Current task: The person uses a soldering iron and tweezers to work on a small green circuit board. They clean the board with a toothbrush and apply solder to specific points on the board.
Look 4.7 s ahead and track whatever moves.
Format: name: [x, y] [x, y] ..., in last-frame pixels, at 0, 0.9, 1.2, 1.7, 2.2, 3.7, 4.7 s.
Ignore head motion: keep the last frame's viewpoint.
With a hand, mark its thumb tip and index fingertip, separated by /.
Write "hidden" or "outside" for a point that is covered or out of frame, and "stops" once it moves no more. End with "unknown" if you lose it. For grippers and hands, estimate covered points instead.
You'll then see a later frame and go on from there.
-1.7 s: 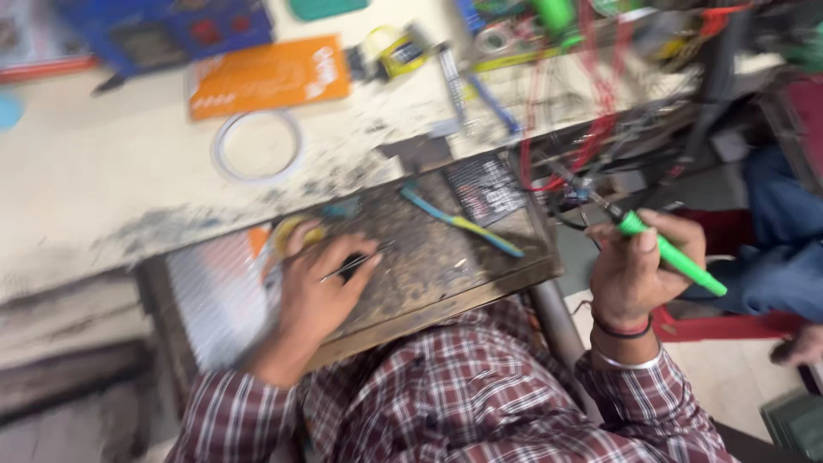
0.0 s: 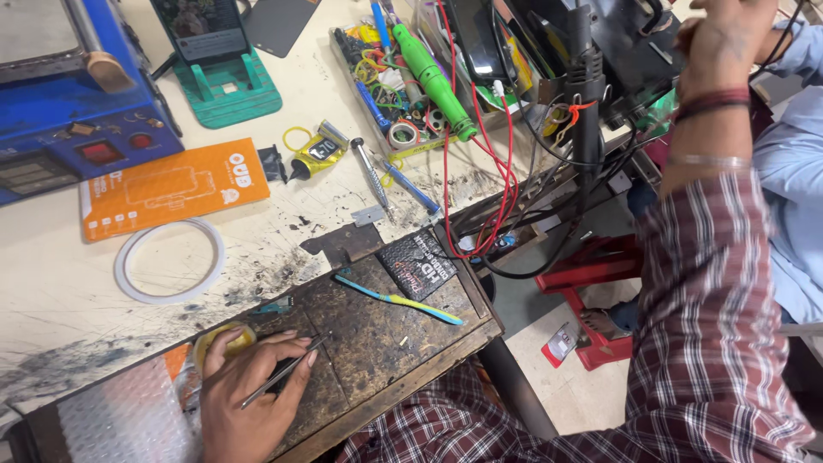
metal tweezers: [280, 374] [278, 379] [286, 374] [295, 379] [300, 380] [334, 378] [327, 377]
blue and yellow toothbrush: [397, 300] [397, 300] [397, 300] [397, 300] [411, 304] [433, 319] [428, 321]
left hand: [309, 357]/[298, 354] [305, 361]/[294, 361] [312, 358]/[302, 358] [324, 357]/[314, 357] [328, 357]/[318, 357] [354, 363]/[351, 363] [352, 366]/[344, 363]
right hand: outside outside [608, 462]/outside outside [440, 314]/[439, 294] [452, 321]/[451, 314] [448, 320]/[449, 316]

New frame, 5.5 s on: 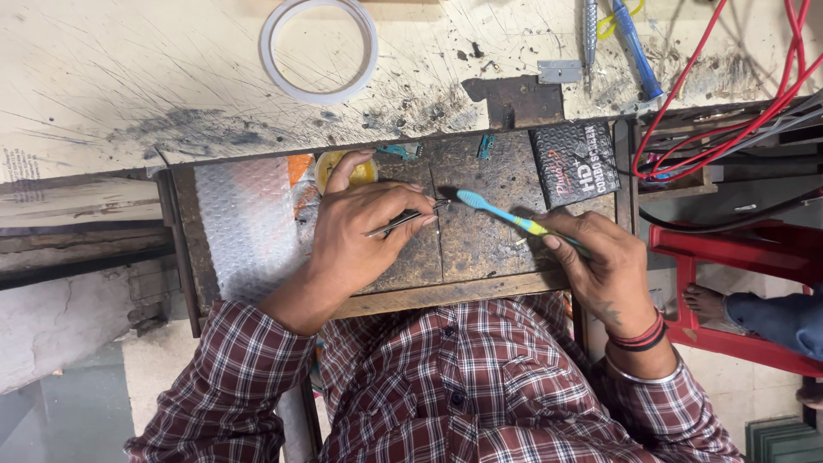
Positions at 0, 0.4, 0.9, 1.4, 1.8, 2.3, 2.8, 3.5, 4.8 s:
metal tweezers: [403, 220] [401, 215] [400, 208] [400, 204] [400, 199] [402, 200] stops
blue and yellow toothbrush: [529, 225] [520, 217] [521, 210] [515, 207] [521, 211] [522, 204] [533, 205] [534, 203] [503, 212]
left hand: [432, 219]/[425, 213] [431, 212]/[424, 209] [428, 207]/[420, 201] [428, 201]/[421, 195] [426, 198]/[418, 193] [428, 198]/[421, 193] stops
right hand: [548, 237]/[546, 219] [545, 226]/[535, 205] [544, 218]/[534, 198] [544, 217]/[534, 196] [549, 225]/[538, 200] [545, 218]/[538, 195] [554, 218]/[545, 196] [555, 212]/[547, 194] [535, 243]/[512, 211]

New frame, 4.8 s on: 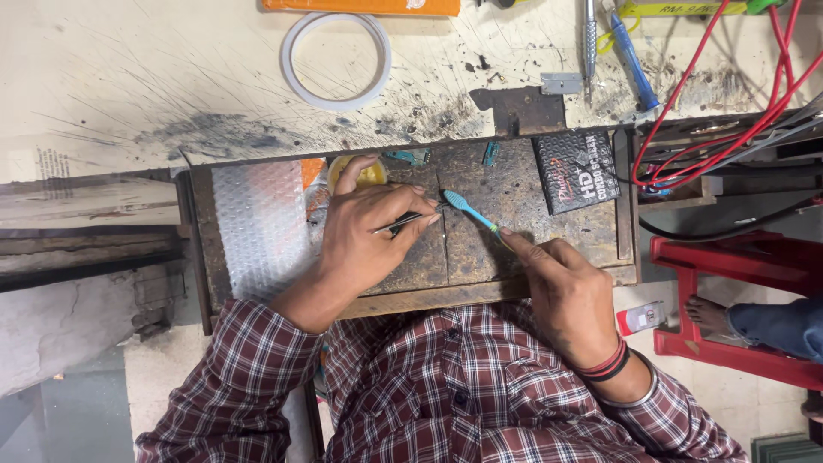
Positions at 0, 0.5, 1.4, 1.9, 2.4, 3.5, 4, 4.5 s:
metal tweezers: [408, 219] [409, 219] [413, 222] [414, 226] [416, 229] [384, 227] [355, 125] [370, 143]
blue and yellow toothbrush: [499, 233] [495, 239] [513, 246] [506, 248] [523, 227] [542, 210] stops
left hand: [433, 217]/[426, 214] [433, 217]/[425, 214] [437, 218]/[429, 217] [438, 219]/[429, 216] [437, 223]/[431, 221] [425, 214]/[410, 213] [396, 114]/[384, 112] [407, 137]/[390, 137]
right hand: [531, 264]/[508, 232] [524, 277]/[506, 238] [532, 270]/[520, 239] [530, 281]/[511, 245] [542, 247]/[532, 217] [559, 232]/[556, 209] stops

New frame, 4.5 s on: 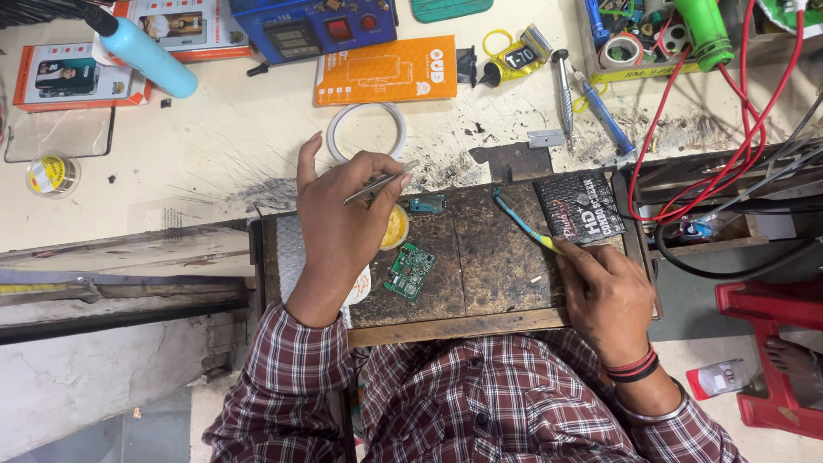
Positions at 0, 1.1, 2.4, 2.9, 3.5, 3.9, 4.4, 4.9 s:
metal tweezers: [379, 184] [387, 201] [411, 299] [418, 308] [459, 296] [450, 307] [469, 292] [437, 262]
blue and yellow toothbrush: [545, 240] [493, 200] [560, 260] [573, 260] [563, 240] [553, 237] [556, 231] [564, 233]
small green circuit board: [409, 271] [409, 271] [409, 271] [422, 269] [452, 260] [468, 265] [496, 254] [491, 247]
left hand: [409, 178]/[396, 178] [417, 194]/[406, 188] [413, 306]/[395, 273] [429, 309]/[401, 275] [468, 292]/[443, 269] [449, 304]/[441, 272] [469, 290]/[481, 270] [469, 255]/[482, 240]
right hand: [561, 263]/[559, 239] [511, 215]/[500, 188] [577, 277]/[571, 255] [587, 277]/[585, 255] [583, 270]/[569, 248] [568, 269]/[564, 244] [569, 261]/[567, 237] [495, 289]/[509, 234]

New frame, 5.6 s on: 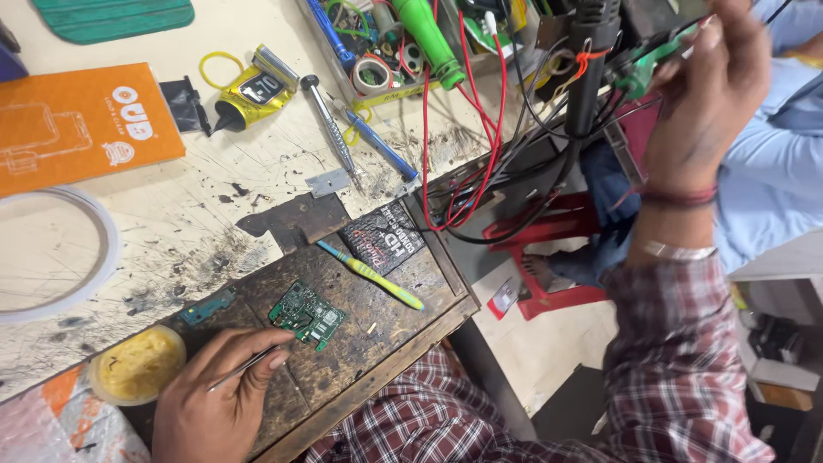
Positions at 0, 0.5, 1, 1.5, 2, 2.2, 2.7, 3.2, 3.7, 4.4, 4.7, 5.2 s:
green-handled soldering iron: hidden hidden [568, 292] [418, 347] [415, 344] [421, 334] [452, 285] [436, 306] [426, 323] [430, 331] [439, 331] [439, 343]
metal tweezers: [244, 367] [242, 369] [236, 362] [238, 389] [246, 390] [250, 384] [257, 369] [259, 374] [260, 377] [259, 382] stops
left hand: [283, 352]/[283, 334] [281, 353]/[280, 336] [271, 349]/[269, 344] [275, 372]/[272, 354] [282, 367]/[277, 352] [285, 366]/[280, 350] [285, 358]/[280, 343] [287, 362]/[282, 349] [288, 360]/[282, 350] [289, 364]/[284, 350] stops
right hand: [704, 32]/[702, 20] outside [548, 289]/[541, 267] [413, 351]/[408, 331] [404, 350]/[405, 327] [425, 345]/[417, 317] [469, 291]/[460, 278] [436, 322]/[436, 303] [416, 338]/[425, 318] [427, 337]/[431, 324] [433, 334]/[439, 319] [436, 348]/[440, 333]

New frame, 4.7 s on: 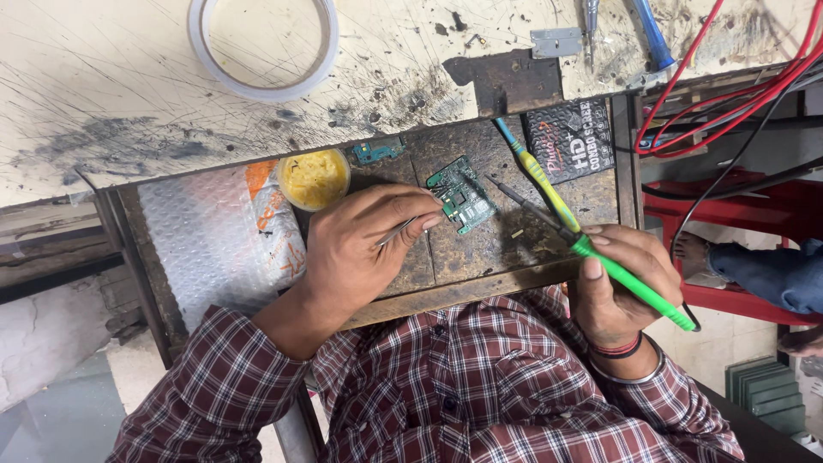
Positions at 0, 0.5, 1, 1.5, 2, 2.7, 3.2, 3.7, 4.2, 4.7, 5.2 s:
green-handled soldering iron: [593, 255] [587, 266] [559, 264] [539, 265] [537, 265] [534, 264] [533, 262] [531, 261] [529, 258] stops
metal tweezers: [406, 226] [406, 228] [402, 226] [400, 231] [399, 233] [397, 231] [394, 228] [392, 227] [389, 226] stops
right hand: [585, 254]/[597, 242] [583, 269]/[591, 257] [551, 263]/[559, 257] [528, 267]/[533, 259] [528, 266]/[534, 258] [526, 266]/[531, 256] [524, 264]/[529, 253] [521, 263]/[526, 253] stops

